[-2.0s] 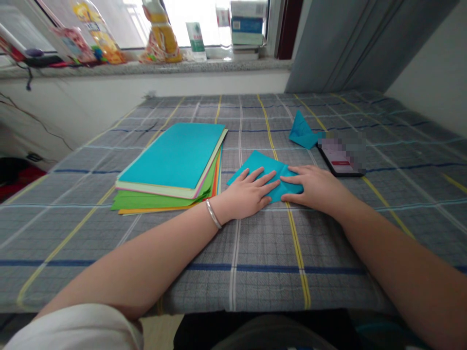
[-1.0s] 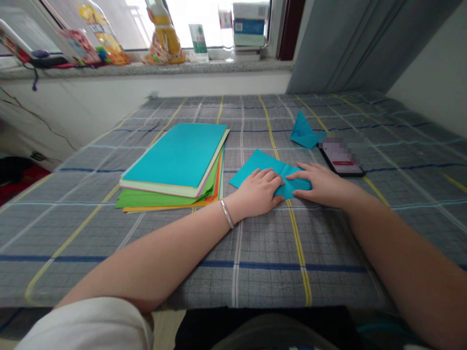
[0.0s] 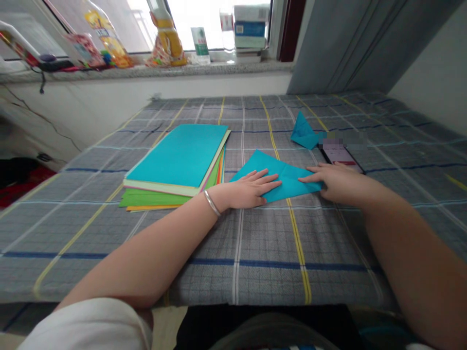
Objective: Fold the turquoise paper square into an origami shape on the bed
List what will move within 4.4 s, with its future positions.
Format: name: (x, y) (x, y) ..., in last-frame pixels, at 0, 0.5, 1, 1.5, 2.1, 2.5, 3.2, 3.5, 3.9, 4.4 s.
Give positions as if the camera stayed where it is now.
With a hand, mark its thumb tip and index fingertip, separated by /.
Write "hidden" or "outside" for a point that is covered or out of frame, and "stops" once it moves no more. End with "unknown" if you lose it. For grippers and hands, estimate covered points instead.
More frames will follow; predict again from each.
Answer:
turquoise paper sheet: (276, 177) (276, 178) (273, 167) (272, 164) (271, 163) (270, 162) (270, 162) (270, 163) (273, 164) (274, 160)
left hand: (266, 202)/(283, 184) (265, 205)/(276, 181) (277, 192)/(271, 184) (277, 181)/(270, 182) (266, 173)/(262, 175) (263, 170)/(259, 172) (273, 178)/(267, 178) (273, 177)/(268, 180) (266, 173)/(262, 178) (260, 169)/(257, 174)
right hand: (321, 188)/(299, 182) (303, 191)/(278, 177) (279, 184)/(277, 187) (283, 180)/(279, 183) (300, 171)/(297, 172) (317, 163)/(312, 162) (283, 175)/(282, 179) (282, 178)/(279, 181) (297, 171)/(294, 173) (304, 165)/(302, 168)

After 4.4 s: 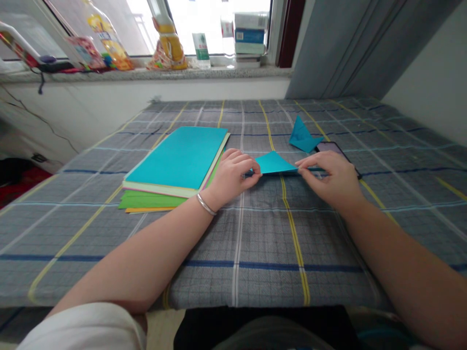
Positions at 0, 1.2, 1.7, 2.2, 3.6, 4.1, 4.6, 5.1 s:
turquoise paper sheet: (273, 163) (269, 161) (266, 162) (274, 166) (276, 176) (276, 181) (274, 176) (274, 176)
left hand: (259, 171)/(256, 176) (253, 169)/(247, 170) (265, 186)/(264, 180) (254, 171)/(258, 175) (249, 169)/(233, 140) (265, 190)/(267, 173) (266, 199)/(271, 178) (265, 199)/(269, 176)
right hand: (302, 168)/(300, 171) (302, 172)/(301, 175) (283, 186)/(283, 188) (301, 178)/(289, 156) (294, 176)/(292, 170) (291, 178)/(285, 178) (307, 181)/(289, 182) (296, 187)/(293, 187)

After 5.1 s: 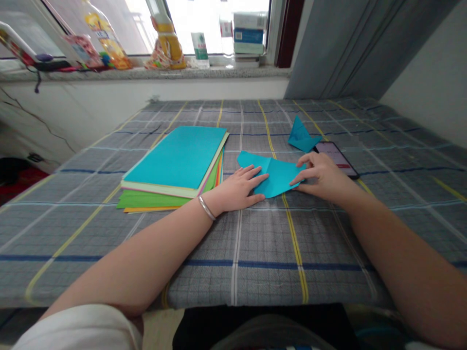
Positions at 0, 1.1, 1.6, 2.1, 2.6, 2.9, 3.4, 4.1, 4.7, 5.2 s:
left hand: (264, 199)/(268, 176) (262, 192)/(269, 179) (265, 198)/(269, 178) (261, 192)/(267, 178) (266, 196)/(269, 178) (267, 195)/(273, 180) (268, 196)/(273, 181) (268, 198)/(272, 181) (264, 201)/(267, 178) (252, 200)/(267, 173)
right hand: (295, 187)/(292, 186) (285, 179)/(291, 186) (283, 181)/(289, 184) (282, 181)/(288, 184) (283, 180)/(288, 184) (284, 179)/(288, 184) (284, 180)/(286, 180) (272, 198)/(273, 201) stops

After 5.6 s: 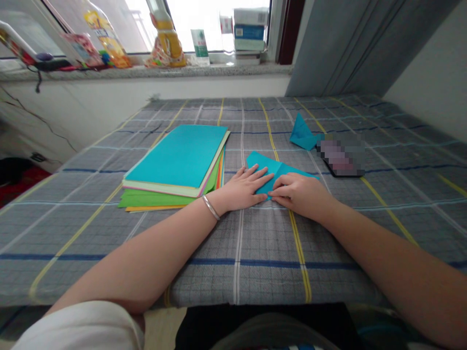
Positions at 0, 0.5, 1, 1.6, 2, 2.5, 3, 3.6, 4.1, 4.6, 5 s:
left hand: (268, 197)/(273, 175) (271, 196)/(275, 180) (271, 196)/(276, 180) (271, 197)/(277, 180) (270, 198)/(277, 180) (270, 199)/(278, 179) (270, 199)/(278, 179) (268, 198)/(277, 179) (265, 199)/(274, 179) (253, 191)/(264, 176) (274, 189)/(267, 187)
right hand: (274, 196)/(274, 200) (274, 196)/(275, 200) (275, 196)/(276, 200) (278, 199)/(274, 202) (279, 199)/(273, 203) (289, 198)/(289, 205) (308, 192)/(306, 198) (317, 195)/(317, 199) (305, 179)/(312, 184) (275, 196)/(272, 197) (279, 183)/(277, 186)

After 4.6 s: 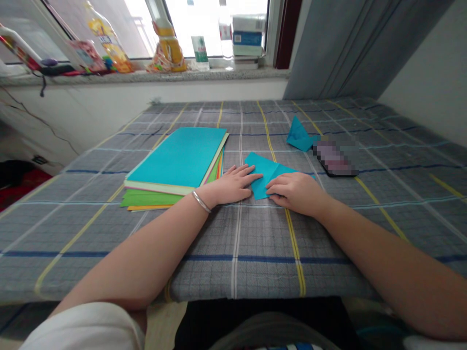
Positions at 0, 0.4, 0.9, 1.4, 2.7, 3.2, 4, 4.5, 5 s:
turquoise paper sheet: (271, 175) (269, 168) (268, 169) (267, 169) (264, 162) (264, 157) (266, 164) stops
left hand: (250, 190)/(262, 176) (270, 188)/(264, 187) (270, 182)/(262, 183) (269, 183)/(265, 183) (245, 162)/(246, 166) (248, 165)/(248, 167) (267, 178)/(266, 178) (259, 178)/(258, 179) (251, 176)/(250, 177)
right hand: (272, 196)/(269, 196) (275, 182)/(274, 185) (278, 180)/(273, 182) (279, 180)/(276, 182) (307, 169)/(304, 169) (310, 168)/(309, 178) (277, 175)/(276, 178) (277, 177)/(275, 180) (283, 175)/(282, 177)

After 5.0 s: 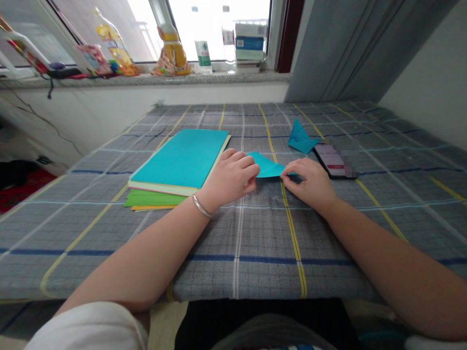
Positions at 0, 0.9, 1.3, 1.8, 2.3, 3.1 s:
turquoise paper sheet: (268, 167) (267, 167) (264, 167) (269, 169) (274, 186) (268, 191)
left hand: (253, 177)/(252, 178) (249, 166)/(249, 167) (253, 169)/(249, 161) (247, 168)/(247, 156) (254, 173)/(249, 157) (255, 169)/(253, 158)
right hand: (285, 177)/(283, 179) (283, 179)/(281, 180) (275, 189)/(270, 184) (290, 168)/(293, 148) (285, 179)/(289, 155) (289, 175)/(292, 182)

